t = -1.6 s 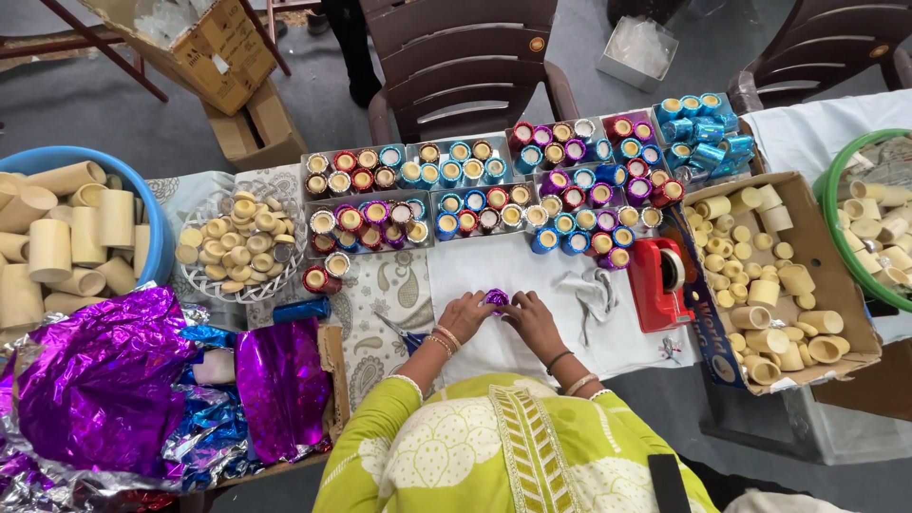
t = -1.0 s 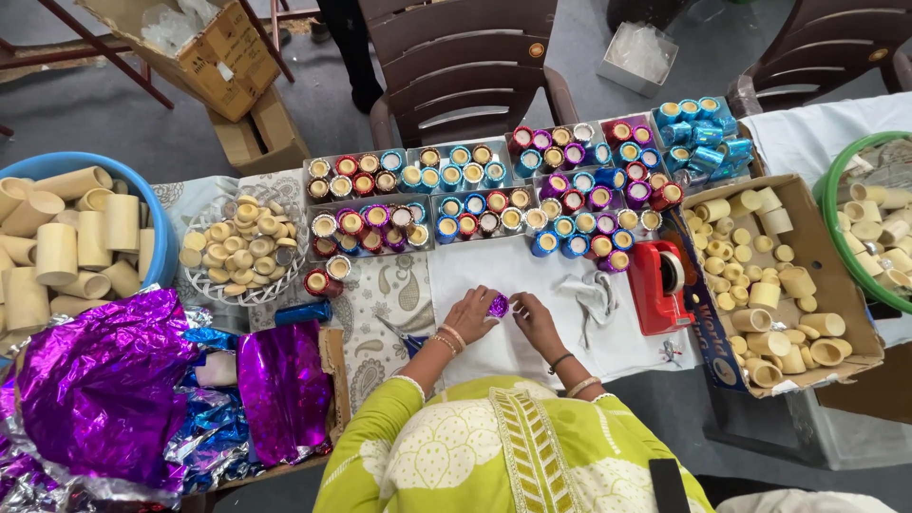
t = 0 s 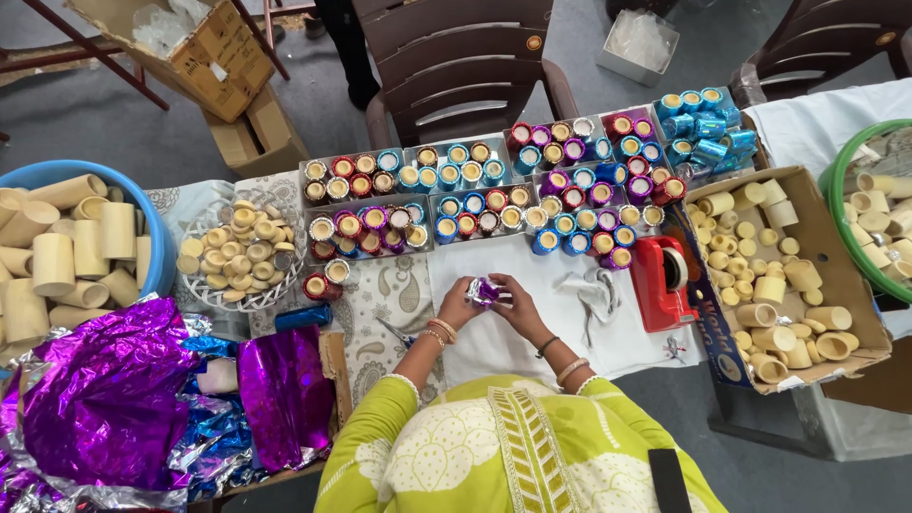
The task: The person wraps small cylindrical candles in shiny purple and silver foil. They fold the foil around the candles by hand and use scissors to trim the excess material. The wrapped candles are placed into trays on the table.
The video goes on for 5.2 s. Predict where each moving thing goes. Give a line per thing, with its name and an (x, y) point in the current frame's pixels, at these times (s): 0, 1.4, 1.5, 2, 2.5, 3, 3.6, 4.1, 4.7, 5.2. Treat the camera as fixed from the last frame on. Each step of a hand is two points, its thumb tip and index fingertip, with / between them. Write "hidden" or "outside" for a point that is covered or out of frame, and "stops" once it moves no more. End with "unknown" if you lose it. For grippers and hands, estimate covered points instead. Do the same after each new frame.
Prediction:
left hand: (488, 307)/(479, 281) (482, 309)/(482, 302) (483, 309)/(481, 301) (481, 310)/(468, 282) (477, 301)/(478, 290) (485, 310)/(471, 283) (482, 307)/(472, 285) (482, 307)/(470, 287) (476, 303)/(472, 291) (476, 297)/(476, 291)
right hand: (490, 305)/(490, 275) (490, 305)/(494, 288) (488, 310)/(490, 290) (485, 302)/(484, 284) (481, 300)/(474, 282) (481, 295)/(479, 285) (483, 304)/(477, 278) (482, 299)/(478, 281) stops

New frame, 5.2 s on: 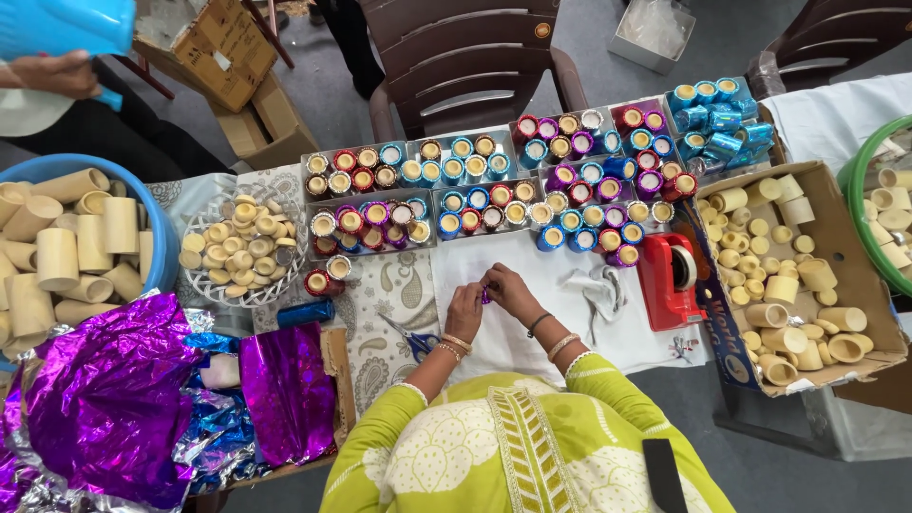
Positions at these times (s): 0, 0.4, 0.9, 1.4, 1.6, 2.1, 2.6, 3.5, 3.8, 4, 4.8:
left hand: (479, 294)/(479, 289) (475, 310)/(483, 297) (476, 315)/(480, 288) (474, 315)/(480, 288) (474, 319)/(482, 288) (468, 316)/(484, 287) (472, 307)/(485, 292) (474, 317)/(486, 298) stops
right hand: (487, 291)/(483, 283) (486, 295)/(484, 288) (486, 292)/(489, 289) (500, 313)/(485, 291) (500, 311)/(486, 290) (593, 300)/(591, 285) (703, 308)/(713, 297) (687, 294)/(695, 297) (697, 297)/(699, 300) (697, 308)/(698, 311) (695, 314)/(700, 317)

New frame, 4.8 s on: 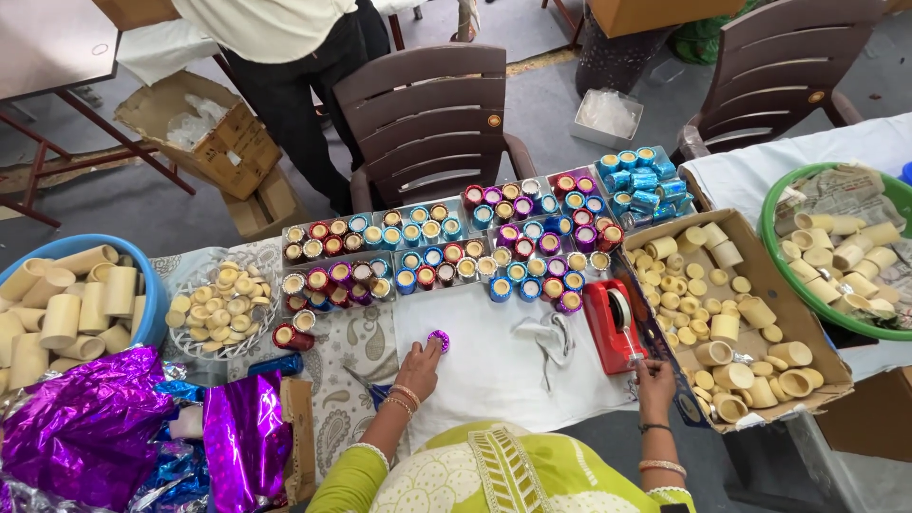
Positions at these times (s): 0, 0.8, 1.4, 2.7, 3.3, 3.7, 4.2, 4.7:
purple foil-wrapped cylindrical candle: (439, 342) (438, 342) (439, 342) (442, 343) (439, 345) (441, 346) (446, 347) (455, 355)
left hand: (427, 372)/(439, 342) (429, 374)/(440, 344) (427, 375)/(439, 343) (436, 372)/(444, 349) (431, 377)/(433, 343) (431, 366)/(434, 340) (449, 350)/(442, 332) (440, 345)/(459, 351)
right hand: (638, 359)/(644, 363) (635, 365)/(634, 367) (479, 354)/(481, 351) (439, 345)/(450, 328) (441, 345)/(446, 337) (447, 346)/(450, 335) (472, 363)/(471, 348) (458, 369)/(453, 337)

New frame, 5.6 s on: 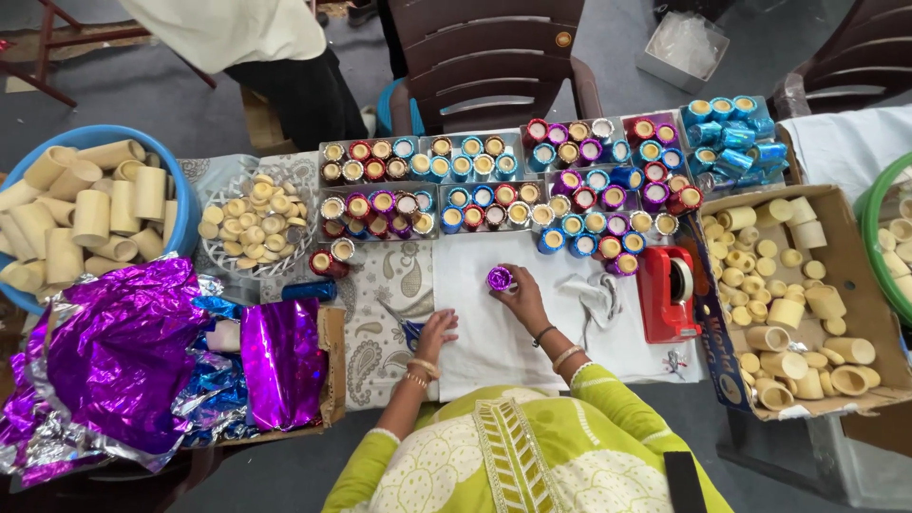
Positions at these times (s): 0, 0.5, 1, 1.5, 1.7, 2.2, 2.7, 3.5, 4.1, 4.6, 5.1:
purple foil-wrapped cylindrical candle: (500, 279) (495, 276) (495, 277) (495, 269) (495, 268) (493, 274) (504, 275) (491, 269) (486, 273) (481, 266) (481, 266)
left hand: (448, 315)/(454, 310) (451, 344)/(455, 337) (473, 328)/(474, 313) (491, 300)/(499, 279) (490, 299)/(498, 282) (492, 305)/(498, 284) (493, 300)/(505, 278) (470, 291)/(490, 272) (453, 290)/(457, 268) (287, 224)/(280, 219) (290, 220)/(268, 223)
right hand: (490, 292)/(497, 265) (499, 292)/(501, 270) (506, 273)/(502, 260) (500, 265)/(502, 262) (500, 266)/(502, 261) (499, 273)/(497, 264) (510, 273)/(508, 261) (499, 281)/(494, 268) (495, 281)/(491, 274) (518, 316)/(519, 303) (519, 319)/(520, 308)

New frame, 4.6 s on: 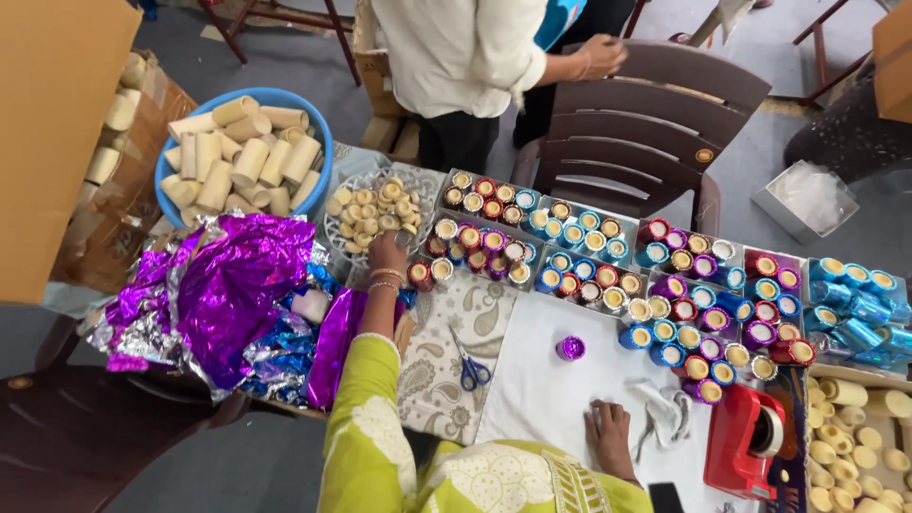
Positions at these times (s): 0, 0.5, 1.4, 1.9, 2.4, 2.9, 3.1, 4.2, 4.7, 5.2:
purple foil-wrapped cylindrical candle: (570, 348) (570, 348) (570, 357) (573, 356) (569, 355) (568, 354) (569, 353) (570, 357) (570, 361) (576, 330)
small round cream cap: hidden (388, 231) (572, 355) (571, 355) (570, 354) (567, 352) (569, 352) (571, 354) (571, 359) (577, 327)
left hand: (400, 242)/(396, 235) (406, 240)/(387, 236) (571, 366)/(586, 342) (567, 369)/(580, 355) (562, 364)/(573, 345) (560, 368)/(573, 349) (560, 366)/(572, 351) (501, 392)/(513, 359) (501, 395)/(514, 363) (502, 397)/(515, 366)
right hand: (588, 414)/(593, 401) (589, 417)/(593, 407) (591, 418)/(597, 412) (592, 417)/(598, 411) (592, 417)/(598, 411) (592, 416)/(598, 411) (592, 416)/(598, 410) (592, 409)/(603, 402) (560, 372)/(580, 346) (566, 338)/(586, 317)

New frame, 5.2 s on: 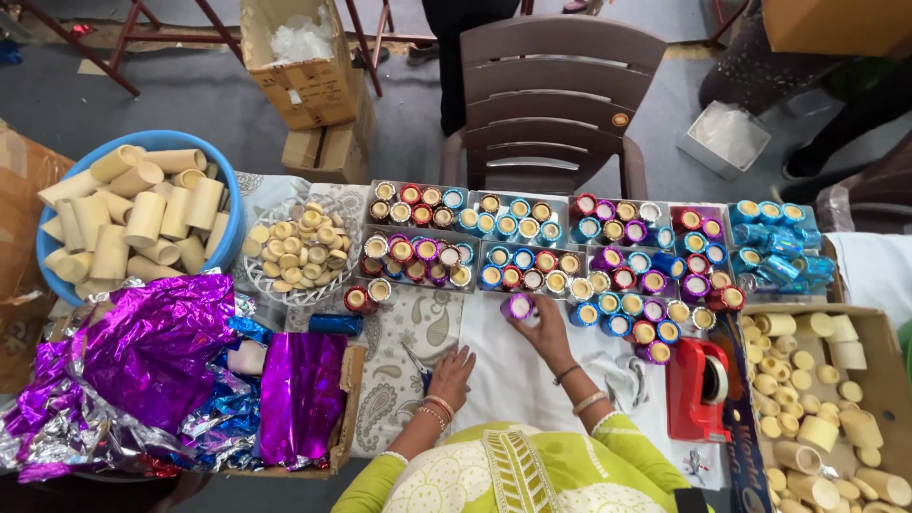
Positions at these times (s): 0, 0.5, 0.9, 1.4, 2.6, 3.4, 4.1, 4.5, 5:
purple foil-wrapped cylindrical candle: (520, 308) (490, 243) (484, 243) (484, 248) (493, 246) stops
small round cream cap: (520, 305) (488, 240) (483, 240) (484, 245) (492, 242) stops
unwrapped cream cylindrical candle: (815, 492) (815, 492) (815, 492) (815, 492) (860, 448) (854, 468) (609, 391) (536, 408) (553, 406)
small white-grey rag: (623, 379) (623, 379) (623, 379) (623, 379) (623, 379) (623, 379) (623, 379) (623, 379) (596, 365)
left hand: (465, 388)/(473, 354) (467, 388)/(473, 354) (467, 386)/(474, 354) (468, 387)/(475, 355) (463, 380)/(469, 344) (464, 375)/(471, 341) (517, 398)/(521, 358) (515, 373)/(510, 368) (528, 394)/(527, 365)
right hand: (510, 318)/(526, 294) (480, 254)/(495, 230) (477, 254)/(490, 233) (476, 262)/(494, 231) (792, 425)/(810, 428) (783, 439)/(819, 443) (596, 362)/(574, 367) (574, 374)/(585, 357) (590, 384)/(594, 370)

